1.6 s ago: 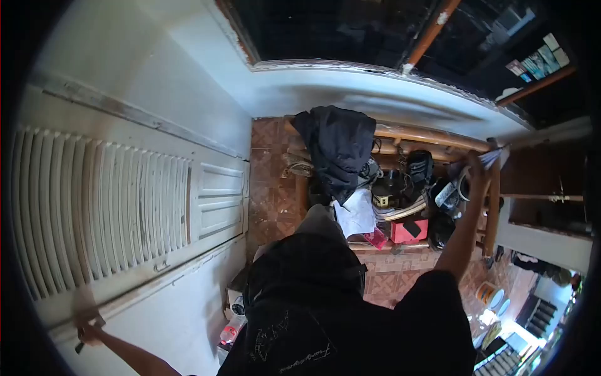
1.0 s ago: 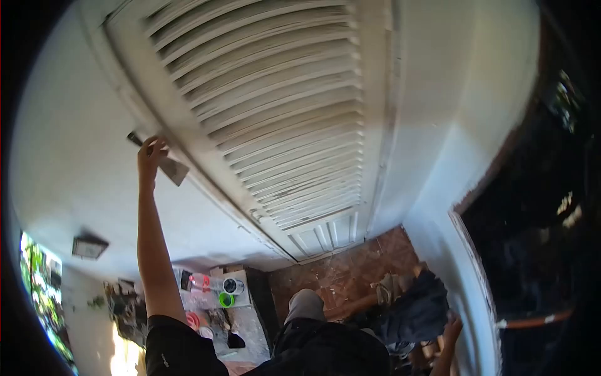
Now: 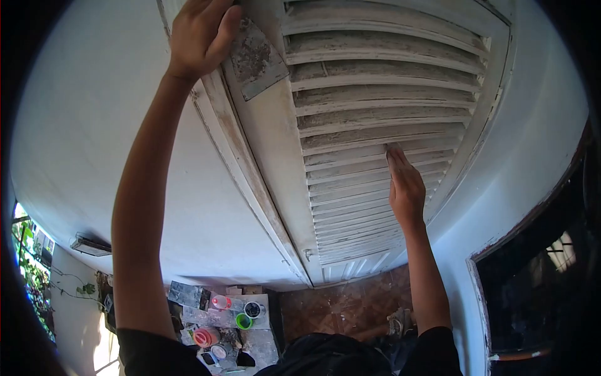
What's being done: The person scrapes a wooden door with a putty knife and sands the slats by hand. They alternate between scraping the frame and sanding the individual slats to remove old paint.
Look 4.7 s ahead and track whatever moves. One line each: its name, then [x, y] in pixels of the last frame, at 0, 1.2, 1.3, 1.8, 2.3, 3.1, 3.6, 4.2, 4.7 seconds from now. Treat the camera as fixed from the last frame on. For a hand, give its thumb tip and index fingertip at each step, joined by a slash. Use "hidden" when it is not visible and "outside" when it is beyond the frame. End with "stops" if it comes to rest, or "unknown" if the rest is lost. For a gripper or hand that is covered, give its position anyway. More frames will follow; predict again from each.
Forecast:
black-handled putty knife: [249, 49] [253, 78] [252, 75] [251, 69] [250, 67] [252, 65] [251, 57] [246, 53] [254, 52]
folded piece of sandpaper: [391, 150] [380, 135] [379, 133] hidden hidden [314, 142] [377, 134] hidden hidden
left hand: [242, 7]/outside [242, 9]/outside [241, 9]/outside [247, 8]/outside [246, 6]/outside [247, 7]/outside [236, 9]/outside [230, 10]/outside [239, 9]/outside
right hand: [395, 171]/[390, 154] [351, 155]/[343, 137] [383, 143]/[380, 126] [387, 148]/[393, 127] [345, 145]/[348, 133] [317, 154]/[316, 140] [378, 147]/[377, 132] [433, 141]/[438, 125] [453, 139]/[453, 124]

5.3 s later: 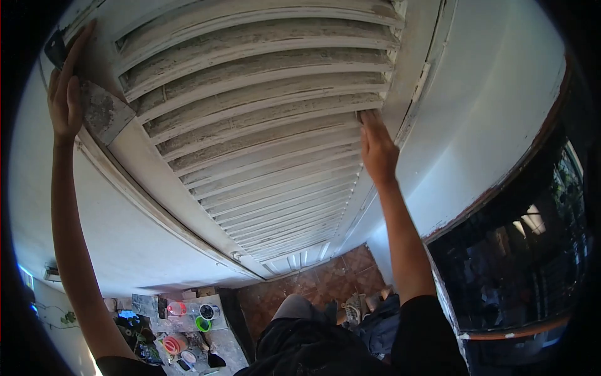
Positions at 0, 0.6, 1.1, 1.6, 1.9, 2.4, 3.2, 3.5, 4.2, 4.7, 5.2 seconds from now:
folded piece of sandpaper: [362, 118] [356, 120] [352, 120] [313, 128] [316, 128] [351, 121] [354, 120] [353, 120] [356, 127] [389, 175] [388, 170]
left hand: [71, 76]/[77, 39] [73, 76]/[84, 29] [74, 75]/[85, 31] [72, 76]/[85, 34] [71, 76]/[86, 34] [71, 75]/[85, 34] [74, 76]/[88, 35] [72, 77]/[86, 35] [69, 86]/[82, 40] [71, 79]/[86, 39] [71, 79]/[87, 36]
right hand: [358, 131]/[356, 114] [356, 125]/[357, 110] [352, 133]/[349, 117] [316, 142]/[312, 127] [317, 140]/[315, 124] [346, 127]/[347, 112] [356, 131]/[354, 115] [355, 126]/[352, 109] [363, 134]/[356, 119] [389, 189]/[391, 177] [403, 178]/[390, 170]

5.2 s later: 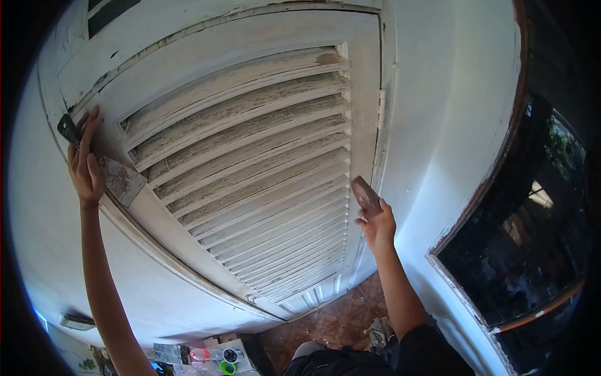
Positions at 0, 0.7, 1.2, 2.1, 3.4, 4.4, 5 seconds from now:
folded piece of sandpaper: [366, 196] [341, 169] [334, 162] [317, 167] [323, 166] [340, 157] [325, 165]
right hand: [381, 200]/[368, 196] [347, 185]/[336, 164] [333, 178]/[323, 163] [331, 180]/[319, 164] [327, 181]/[316, 165] [345, 170]/[335, 153] [333, 176]/[318, 158]

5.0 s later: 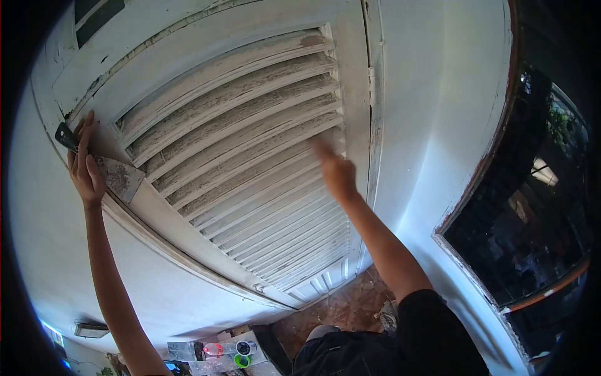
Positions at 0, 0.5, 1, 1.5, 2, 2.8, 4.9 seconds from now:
folded piece of sandpaper: [320, 146] [324, 140] [329, 136] [334, 134] [334, 134] [329, 137] hidden
right hand: [328, 156]/[312, 139] [323, 158]/[311, 139] [324, 146]/[319, 133] [334, 142]/[326, 129] [344, 143]/[333, 130] [341, 152]/[329, 138] [375, 320]/[374, 318]

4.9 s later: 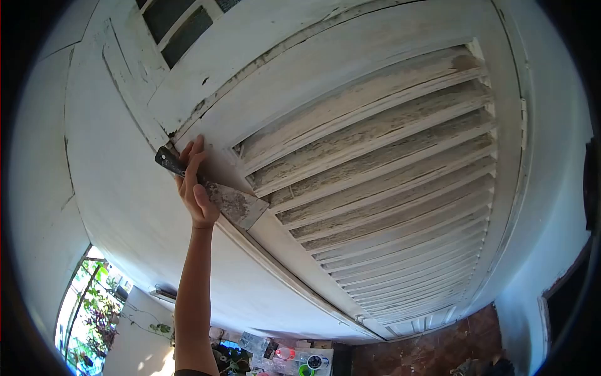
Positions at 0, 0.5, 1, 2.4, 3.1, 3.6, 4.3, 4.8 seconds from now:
black-handled putty knife: [224, 197] [227, 196] [224, 201] [434, 351] [479, 316] [503, 247] [491, 213] [482, 210]
folded piece of sandpaper: hidden hidden hidden hidden [422, 274] [424, 276] [431, 271] [434, 271]
left hand: [196, 185]/[205, 151] [195, 186]/[204, 153] [189, 188]/[194, 155] [425, 364]/[426, 360] [427, 283]/[420, 266] [420, 283]/[424, 270] [426, 276]/[427, 271] [431, 277]/[426, 271]
right hand: outside [444, 372]/[445, 372] outside [436, 354]/[445, 334] [473, 340]/[476, 326] [508, 286]/[509, 267] [509, 251]/[502, 237] [508, 238]/[499, 223]

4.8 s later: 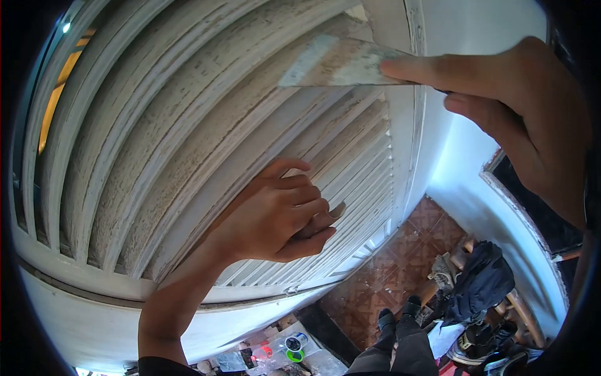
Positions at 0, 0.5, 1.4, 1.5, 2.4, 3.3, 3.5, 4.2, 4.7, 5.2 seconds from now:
black-handled putty knife: [366, 64] [349, 61] [343, 72] [331, 68] [365, 58] [356, 55] [354, 55] [362, 53] [362, 52] [351, 40]
left hand: [329, 228]/[313, 224] [327, 233]/[315, 229] [328, 234]/[316, 230] [331, 231]/[320, 227] [328, 232]/[316, 228] [328, 238]/[322, 229] [327, 234]/[322, 224] [328, 237]/[325, 228] [327, 238]/[323, 232] [327, 235]/[329, 224]
right hand: [455, 97]/[419, 76] [459, 115]/[410, 84] [435, 137]/[391, 94] [425, 125]/[375, 77] [435, 120]/[402, 79] [421, 124]/[398, 87] [422, 116]/[403, 86] [420, 120]/[399, 87] [422, 119]/[399, 82] [423, 86]/[390, 54]

